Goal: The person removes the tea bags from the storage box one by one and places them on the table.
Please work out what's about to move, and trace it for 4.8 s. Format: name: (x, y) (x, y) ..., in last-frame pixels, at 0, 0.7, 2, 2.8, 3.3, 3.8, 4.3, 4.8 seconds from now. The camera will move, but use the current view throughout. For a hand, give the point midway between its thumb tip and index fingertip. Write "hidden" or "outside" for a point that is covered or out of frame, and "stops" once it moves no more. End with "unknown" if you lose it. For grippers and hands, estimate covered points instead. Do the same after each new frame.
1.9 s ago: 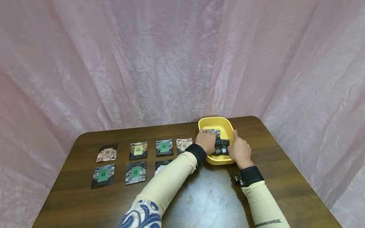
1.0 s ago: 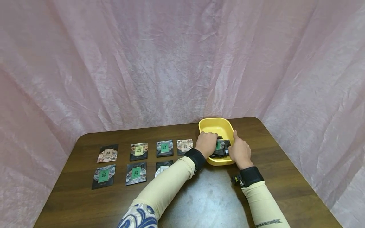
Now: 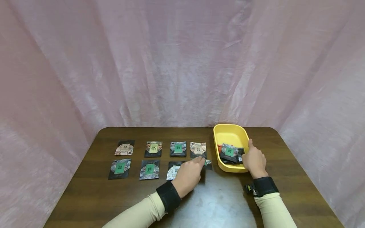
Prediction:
teal-label tea bag: (205, 164) (199, 171) (189, 169) stops
left hand: (201, 162) (198, 172) (219, 161) (230, 154) (230, 156) (229, 158) (231, 157) (228, 156)

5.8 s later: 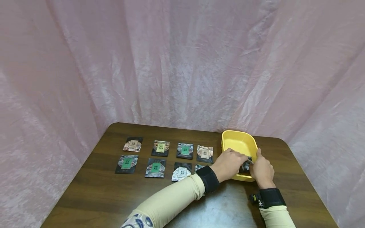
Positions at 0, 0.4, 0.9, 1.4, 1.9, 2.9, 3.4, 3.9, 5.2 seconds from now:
green-label tea bag: (248, 160) (232, 165) (184, 170) (138, 177) (123, 189) (120, 194) stops
left hand: (240, 162) (224, 164) (178, 170) (132, 181) (118, 195) (123, 200) (160, 181) (212, 169) (232, 169)

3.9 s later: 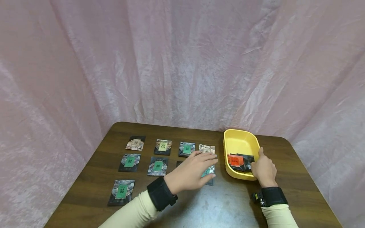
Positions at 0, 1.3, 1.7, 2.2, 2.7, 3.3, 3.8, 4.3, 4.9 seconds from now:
red tea bag: (236, 161) (242, 162) (243, 163) (242, 162) (243, 162) (247, 158) (249, 155) (240, 157) (216, 168)
left hand: (214, 168) (234, 168) (234, 167) (234, 167) (234, 166) (238, 162) (242, 156) (233, 159) (209, 168)

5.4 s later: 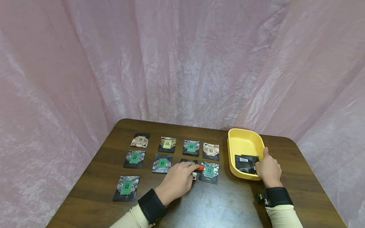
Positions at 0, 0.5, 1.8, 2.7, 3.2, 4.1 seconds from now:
red tea bag: (200, 168) (184, 172) (162, 182) (160, 185) (159, 185) (156, 185)
left hand: (194, 169) (178, 172) (157, 185) (160, 189) (175, 179) (235, 169)

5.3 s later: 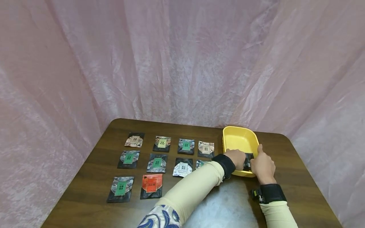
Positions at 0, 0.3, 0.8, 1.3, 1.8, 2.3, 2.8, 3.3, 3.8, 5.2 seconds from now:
black tea bag with barcode: (247, 160) (247, 160) (247, 160) (248, 159) (248, 158) (249, 156) (246, 152) (222, 166) (194, 180) (182, 188)
left hand: (237, 166) (238, 164) (238, 165) (239, 162) (239, 162) (242, 158) (239, 153) (216, 168) (191, 182) (185, 195)

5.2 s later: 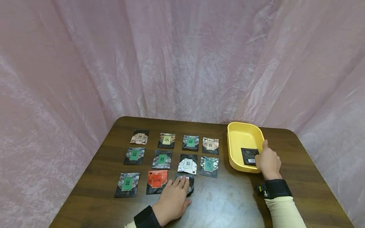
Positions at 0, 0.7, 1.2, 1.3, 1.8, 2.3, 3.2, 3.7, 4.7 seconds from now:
black tea bag with barcode: (187, 184) (179, 177) stops
black tea bag with barcode: (250, 157) (250, 157) (250, 157) (250, 157) (252, 157) (252, 157) (252, 153) (252, 152) (246, 147)
left hand: (190, 190) (216, 175) (240, 162) (242, 160) (247, 157) (245, 161) (243, 156) (243, 155) (237, 145)

